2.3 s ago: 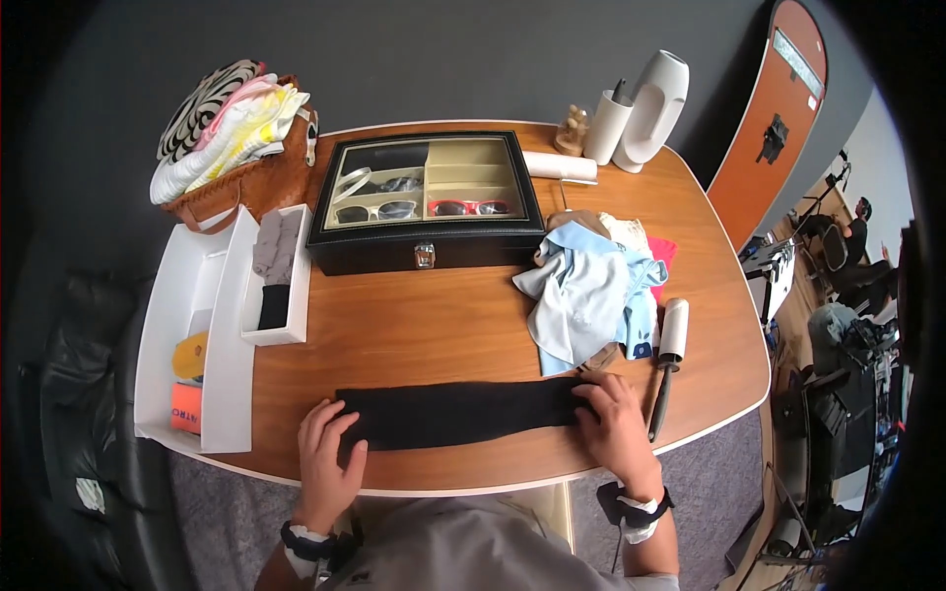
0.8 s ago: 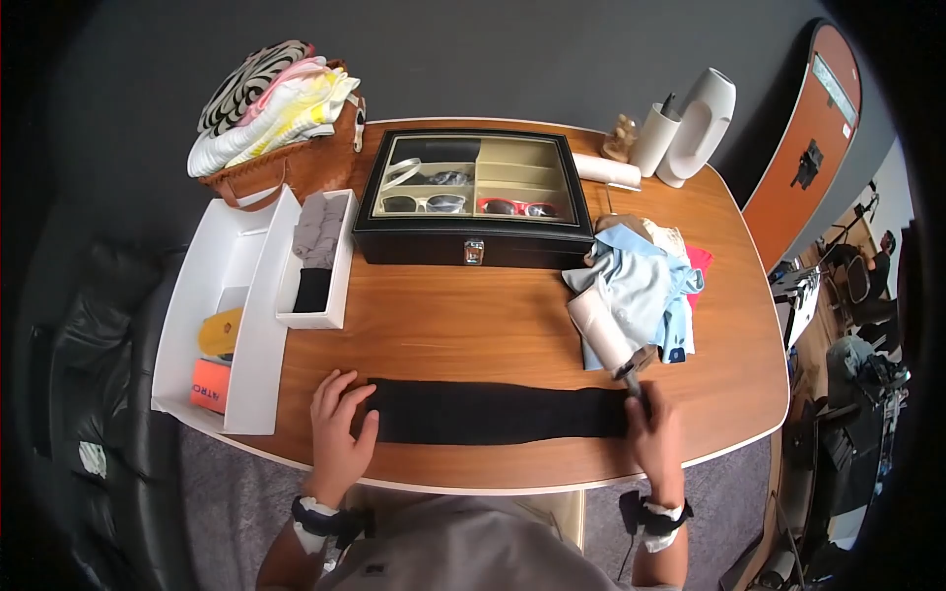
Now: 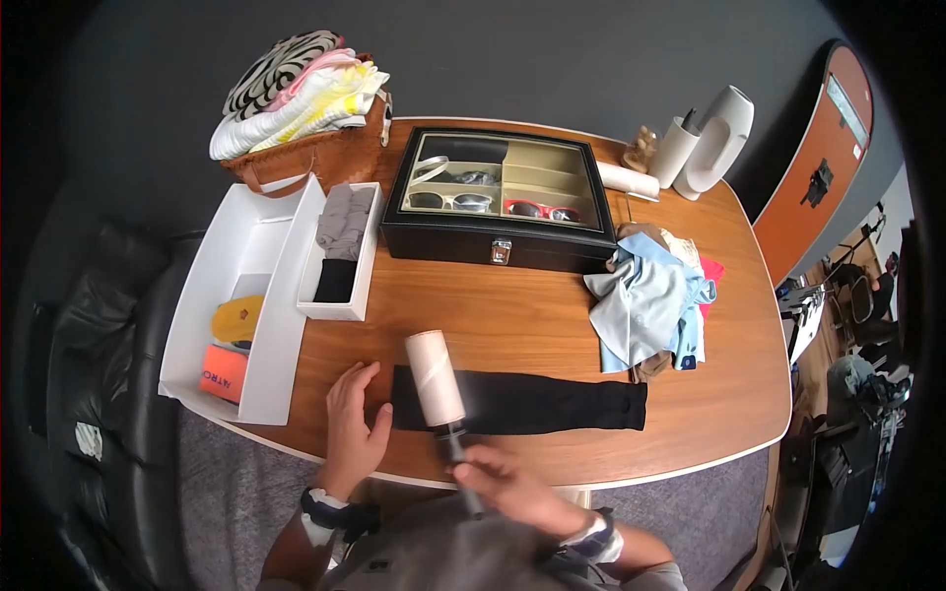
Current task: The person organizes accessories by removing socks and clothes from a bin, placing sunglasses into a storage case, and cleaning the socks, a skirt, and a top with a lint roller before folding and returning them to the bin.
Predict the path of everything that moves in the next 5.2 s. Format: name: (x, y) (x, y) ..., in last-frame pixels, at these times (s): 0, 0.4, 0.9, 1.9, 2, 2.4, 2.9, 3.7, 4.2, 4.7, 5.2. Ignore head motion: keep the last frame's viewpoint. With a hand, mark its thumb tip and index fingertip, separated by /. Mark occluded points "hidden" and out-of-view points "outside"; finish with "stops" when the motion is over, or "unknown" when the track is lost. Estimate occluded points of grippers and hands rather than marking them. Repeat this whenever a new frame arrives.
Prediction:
lint roller with dark handle: (449, 424) (413, 437) (513, 427) (565, 434) (506, 438) (423, 447) (554, 438) (571, 426) (421, 450) (531, 440) (640, 435)
left hand: (386, 408)/(374, 367) (388, 412)/(366, 362) (388, 414)/(400, 388) (386, 406)/(385, 374) (385, 406)/(381, 371) (389, 409)/(384, 367) (394, 409)/(396, 382) (386, 406)/(382, 369) (390, 415)/(384, 367) (394, 417)/(401, 383) (393, 416)/(401, 383)
right hand: (457, 463)/(457, 477) (419, 475)/(428, 493) (507, 462)/(505, 478) (548, 476)/(544, 481) (500, 480)/(498, 483) (422, 485)/(426, 497) (543, 471)/(538, 482) (553, 467)/(547, 476) (424, 488)/(431, 503) (523, 478)/(518, 487) (623, 465)/(614, 478)

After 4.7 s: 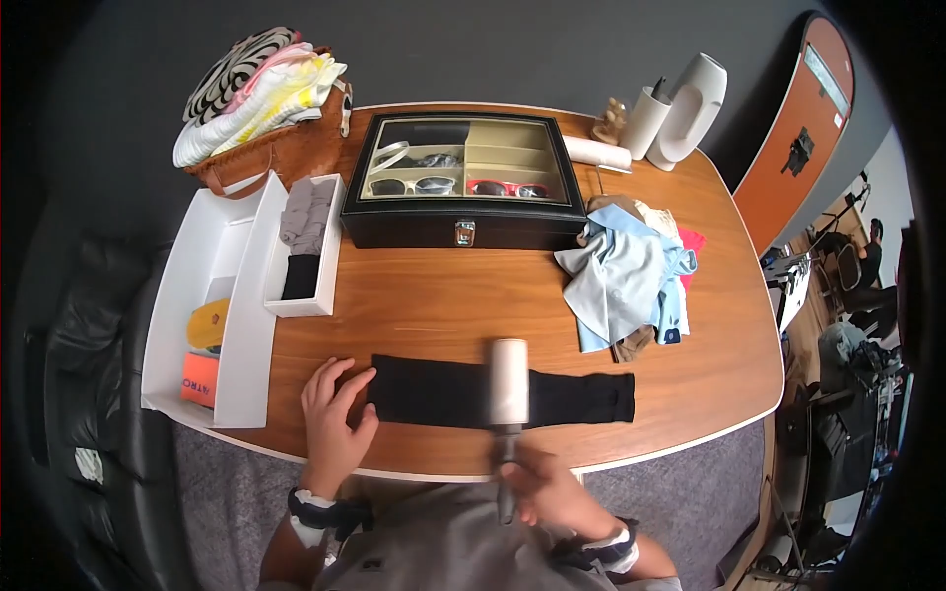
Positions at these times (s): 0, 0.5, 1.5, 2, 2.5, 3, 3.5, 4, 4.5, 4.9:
black arm sleeve: (485, 396) (485, 396) (485, 396) (485, 396) (485, 396) (485, 396) (510, 390) (517, 336) (503, 389) (498, 389)
lint roller with dark handle: (507, 427) (624, 415) (412, 436) (568, 411) (651, 410) (696, 348) (705, 350) stops
left hand: (367, 410)/(371, 375) (366, 410)/(371, 376) (368, 408)/(360, 365) (368, 408)/(372, 375) (369, 408)/(372, 375) (373, 374)/(370, 346) (378, 367)/(373, 356) (356, 363)/(351, 353) (385, 415)/(389, 385) (370, 406)/(364, 374)
right hand: (504, 466)/(500, 475) (609, 447)/(601, 461) (419, 472)/(423, 486) (558, 445)/(553, 461) (637, 438)/(627, 453) (686, 370)/(685, 387) (639, 377)/(639, 365) (666, 360)/(674, 349) (630, 401)/(626, 389) (700, 382)/(709, 377)

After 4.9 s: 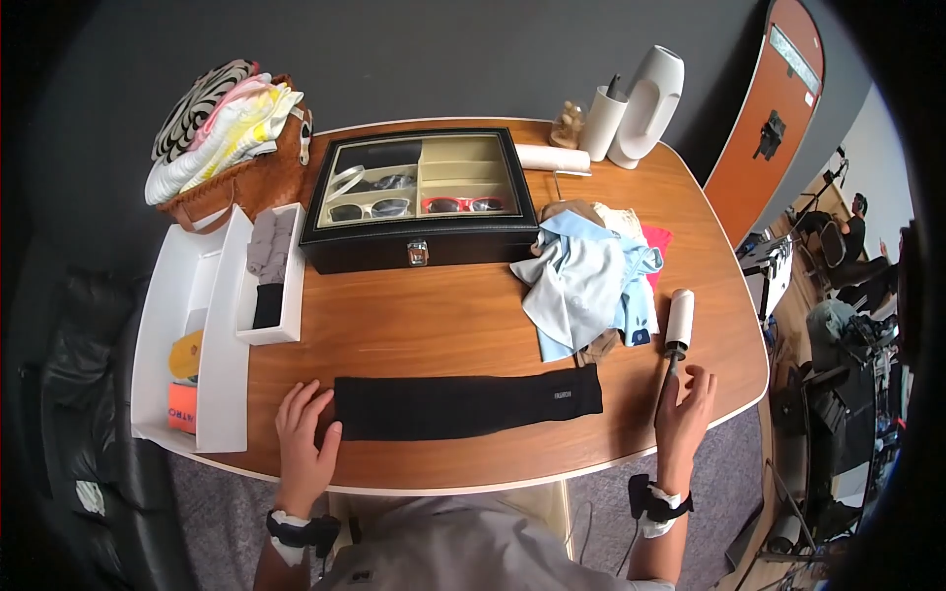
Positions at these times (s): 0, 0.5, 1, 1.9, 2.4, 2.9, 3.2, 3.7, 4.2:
lint roller with dark handle: (676, 350) (627, 366) (354, 453) (446, 440) (573, 419) (499, 424) (357, 444) (417, 436) (555, 418)
left hand: (338, 427)/(331, 396) (329, 421)/(325, 393) (322, 422)/(312, 386) (333, 430)/(344, 395) (330, 429)/(341, 394) (329, 420)/(319, 382) (327, 424)/(304, 377) (334, 425)/(335, 391) unknown
right hand: (672, 381)/(681, 376) (602, 411)/(598, 407) (362, 499)/(376, 491) (442, 465)/(451, 488) (560, 444)/(560, 463) (488, 457)/(495, 471) (360, 473)/(373, 478) (413, 462)/(425, 475) (543, 443)/(548, 468)

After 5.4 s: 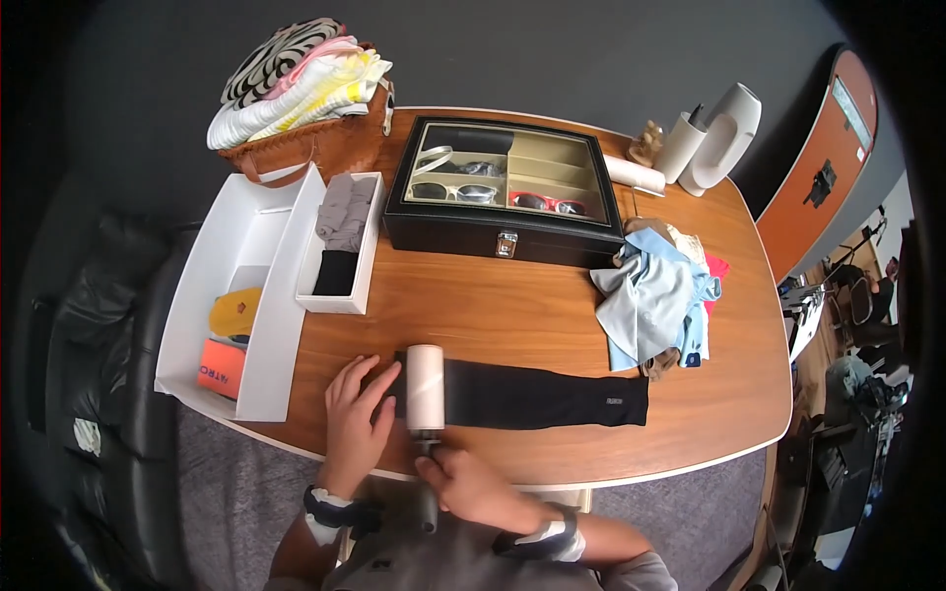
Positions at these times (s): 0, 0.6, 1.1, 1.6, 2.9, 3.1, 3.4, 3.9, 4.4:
lint roller with dark handle: (426, 434) (559, 432) (647, 429) (422, 446) (625, 432) (647, 435) (699, 405) (716, 377) (714, 379)
left hand: (387, 401)/(394, 366) (390, 401)/(401, 375) (389, 402)/(398, 373) (382, 401)/(366, 352) (390, 401)/(391, 369) (390, 401)/(392, 368) (385, 397)/(374, 366) (386, 392)/(380, 382) (381, 390)/(374, 384)
right hand: (420, 460)/(430, 475) (549, 457)/(550, 479) (630, 448)/(619, 470) (425, 473)/(436, 487) (613, 452)/(604, 473) (634, 453)/(626, 476) (685, 421)/(676, 443) (718, 389)/(716, 403) (631, 402)/(640, 400)

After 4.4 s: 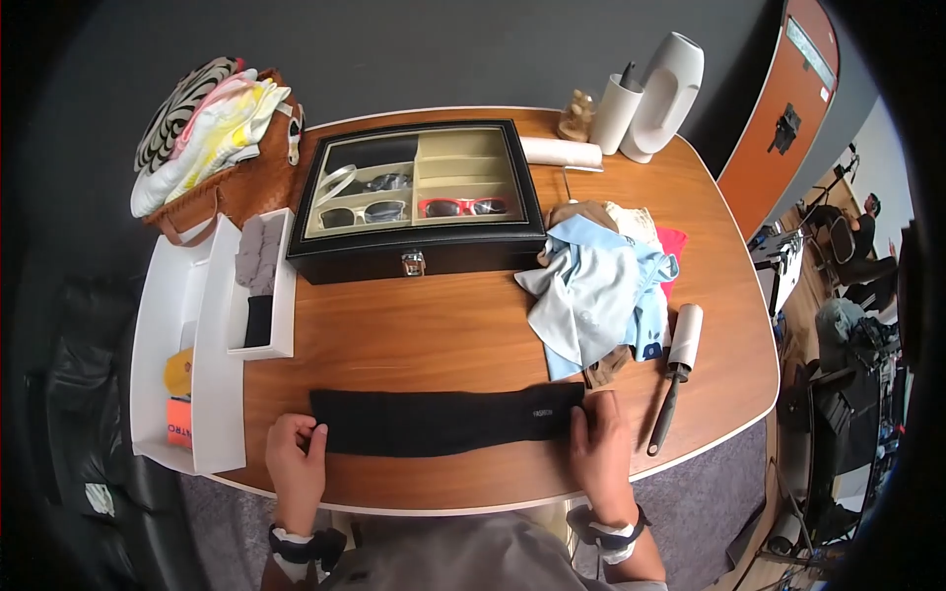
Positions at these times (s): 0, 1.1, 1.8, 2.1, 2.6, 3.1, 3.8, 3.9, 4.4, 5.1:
black arm sleeve: (448, 423) (399, 424) (447, 420) (441, 423) (415, 426) (358, 410) (247, 336) (238, 328) (248, 322) (254, 328)
left hand: (317, 430)/(309, 426) (330, 435)/(319, 433) (402, 419)/(383, 396) (421, 429)/(398, 404) (420, 442)/(385, 393) (353, 420)/(339, 381) (244, 358)/(228, 314) (260, 362)/(240, 319) (290, 365)/(270, 323) (390, 460)/(382, 427)
right hand: (577, 413)/(587, 410) (485, 434)/(488, 431) (507, 417)/(526, 415) (477, 428)/(493, 415) (436, 453)/(453, 423) (395, 460)/(363, 437) (263, 335)/(255, 331) (268, 322)/(262, 325) (286, 363)/(272, 349) (624, 283)/(630, 255)

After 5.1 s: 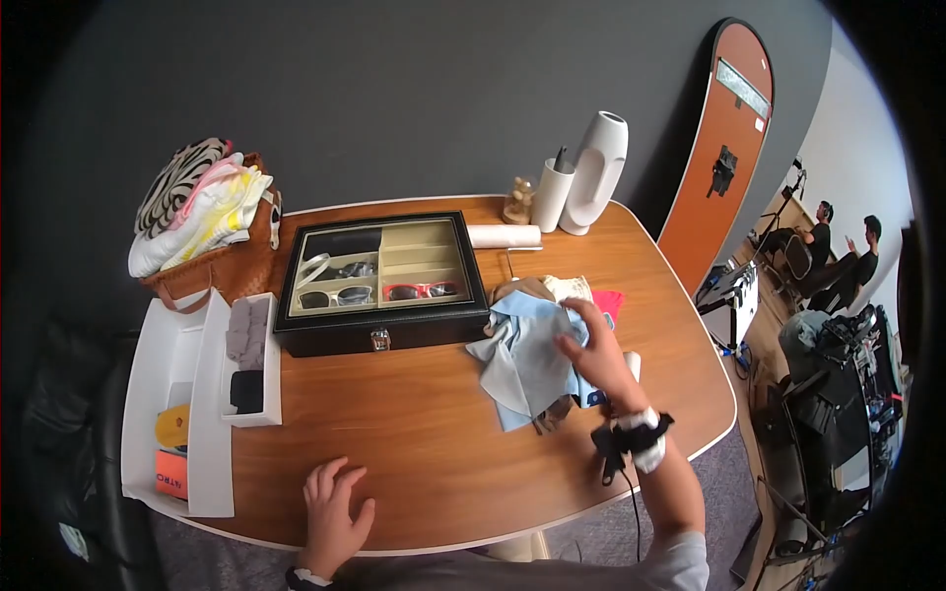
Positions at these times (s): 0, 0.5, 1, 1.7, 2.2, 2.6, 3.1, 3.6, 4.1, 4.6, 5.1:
lint roller with dark handle: (624, 411) (624, 411) (624, 411) (624, 411) (624, 411) (624, 411) (624, 411) (624, 411) (606, 409) (595, 404) (592, 266)
light blue patterned skirt: (535, 355) (543, 352) (538, 355) (449, 491) (400, 412) (394, 374) (420, 457) (414, 448) stops
left hand: (369, 504)/(360, 475) (368, 502)/(362, 480) (368, 502)/(363, 477) (353, 449)/(346, 443) (294, 367)/(284, 376) (297, 428)/(290, 424) (391, 512)/(371, 461) (387, 497)/(375, 452) (335, 480)/(298, 439) (335, 484)/(309, 448) (344, 488)/(321, 453)
right hand: (557, 342)/(561, 318) (532, 403)/(512, 391) (589, 319)/(581, 305) (489, 454)/(507, 425) (493, 384)/(506, 373) (514, 415)/(515, 406) (482, 490)/(483, 456) (590, 434)/(603, 417) (600, 430)/(606, 447) (589, 426)/(596, 442) (603, 284)/(605, 288)

